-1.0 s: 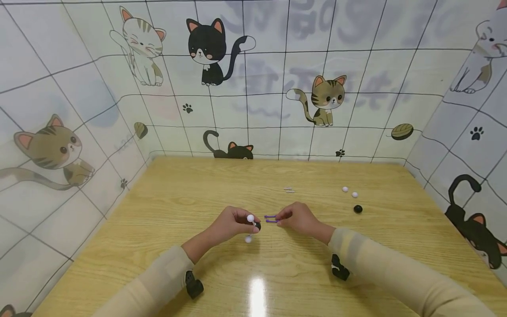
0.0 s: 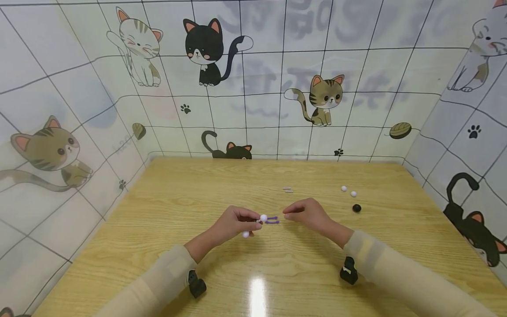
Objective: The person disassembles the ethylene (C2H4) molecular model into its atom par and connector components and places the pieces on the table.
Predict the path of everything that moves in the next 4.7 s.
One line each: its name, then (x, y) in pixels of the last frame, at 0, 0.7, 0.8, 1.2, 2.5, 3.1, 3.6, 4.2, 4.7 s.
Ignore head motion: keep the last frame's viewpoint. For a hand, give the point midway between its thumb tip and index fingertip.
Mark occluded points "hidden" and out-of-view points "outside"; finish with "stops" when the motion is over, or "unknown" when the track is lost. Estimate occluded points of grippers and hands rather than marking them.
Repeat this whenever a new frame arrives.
white atom ball: (263, 217) (270, 219) (272, 219) (275, 220) (278, 223) (281, 223) (283, 223) (312, 208) (341, 194)
white atom ball: (246, 234) (254, 236) (255, 236) (260, 239) (262, 238) (263, 239) (265, 239) (252, 233) (251, 233)
short white connector: (260, 221) (265, 221) (266, 221) (269, 222) (272, 224) (274, 224) (276, 224) (262, 217) (261, 218)
left hand: (265, 224) (270, 225) (270, 224) (273, 225) (275, 227) (276, 228) (277, 228) (262, 221) (262, 221)
right hand: (287, 215) (288, 217) (288, 218) (283, 221) (280, 224) (281, 225) (285, 224) (315, 207) (344, 193)

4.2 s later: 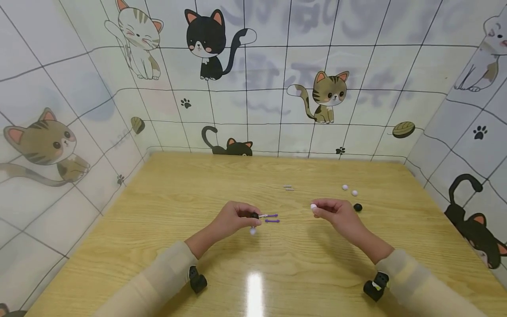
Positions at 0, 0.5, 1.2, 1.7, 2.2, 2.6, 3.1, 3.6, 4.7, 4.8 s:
white atom ball: (314, 207) (344, 193) (369, 191) (366, 193) stops
black atom ball: (254, 216) (253, 216) (254, 218) (253, 219) (254, 219) (254, 220) (255, 220) (258, 219) (264, 219) (264, 220)
short white connector: (263, 216) (262, 216) (262, 218) (262, 220) (263, 221) (263, 221) (264, 221) (267, 219) (274, 220) (273, 220)
right hand: (317, 207) (346, 192) (370, 189) (368, 193) (366, 192) (367, 192) (368, 190) (352, 186) (278, 221) (277, 221)

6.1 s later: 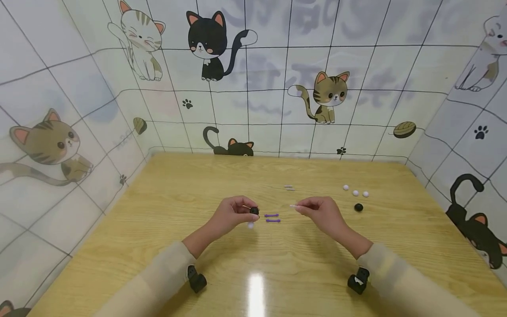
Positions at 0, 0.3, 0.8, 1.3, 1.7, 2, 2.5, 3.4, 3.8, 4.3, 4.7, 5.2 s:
white atom ball: (250, 226) (251, 226) (249, 227) (250, 227) (250, 227) (250, 228) (249, 226) hidden hidden hidden (259, 219) (256, 218)
black atom ball: (254, 211) (255, 212) (254, 212) (254, 212) (255, 213) (255, 214) (257, 213) (267, 216) (269, 218) (271, 220) (273, 219) (279, 216)
short white connector: (295, 207) (299, 201) (297, 193) stops
short white connector: (252, 222) hidden hidden hidden hidden hidden hidden hidden hidden hidden (265, 220) (263, 219)
left hand: (261, 214) (261, 215) (261, 215) (261, 215) (261, 216) (262, 216) (264, 215) (269, 217) (269, 217) (272, 220) (270, 223) (266, 223)
right hand: (299, 209) (304, 200) (303, 193) (298, 194) (298, 194) (299, 194) (300, 192) (287, 209) (276, 219) (272, 223) (274, 222) (282, 219)

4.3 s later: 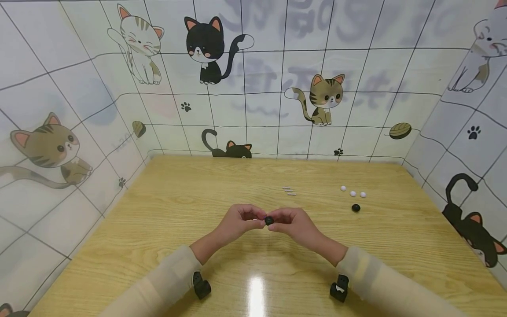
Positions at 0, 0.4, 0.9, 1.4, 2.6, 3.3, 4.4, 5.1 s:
white atom ball: hidden (257, 220) (254, 218) (248, 218) (246, 219) (252, 219) (253, 217) (261, 223)
black atom ball: (269, 220) (270, 219) (277, 217) (301, 213) (365, 208) stops
left hand: (269, 221) (268, 223) (264, 223) (258, 221) (256, 221) (256, 221) (259, 221) (261, 223)
right hand: (270, 223) (271, 223) (279, 220) (304, 216) (368, 210) (370, 212) (365, 207) (310, 216)

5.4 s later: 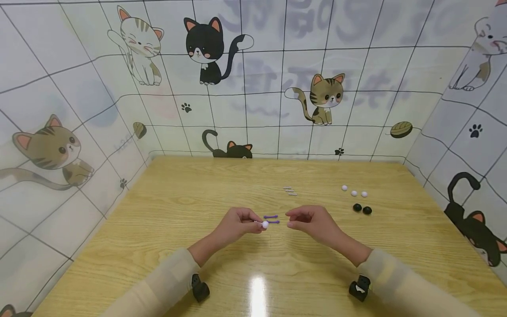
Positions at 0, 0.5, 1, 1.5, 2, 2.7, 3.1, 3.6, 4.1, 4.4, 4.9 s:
white atom ball: (265, 225) (271, 226) (272, 224) (272, 223) (276, 223) (311, 212) (328, 207) (361, 197) (381, 196) (381, 195) (376, 195)
short white connector: (258, 223) (262, 224) (267, 224) (267, 224) (269, 223) (253, 215) (258, 210) (268, 203) (277, 197) (282, 195) (288, 196)
left hand: (266, 226) (270, 227) (271, 226) (270, 225) (271, 225) (255, 214) (260, 212) (270, 204) (279, 199) (285, 197) (289, 197)
right hand: (291, 221) (275, 226) (273, 226) (273, 224) (277, 224) (313, 214) (330, 207) (362, 197) (383, 194) (383, 195) (379, 196)

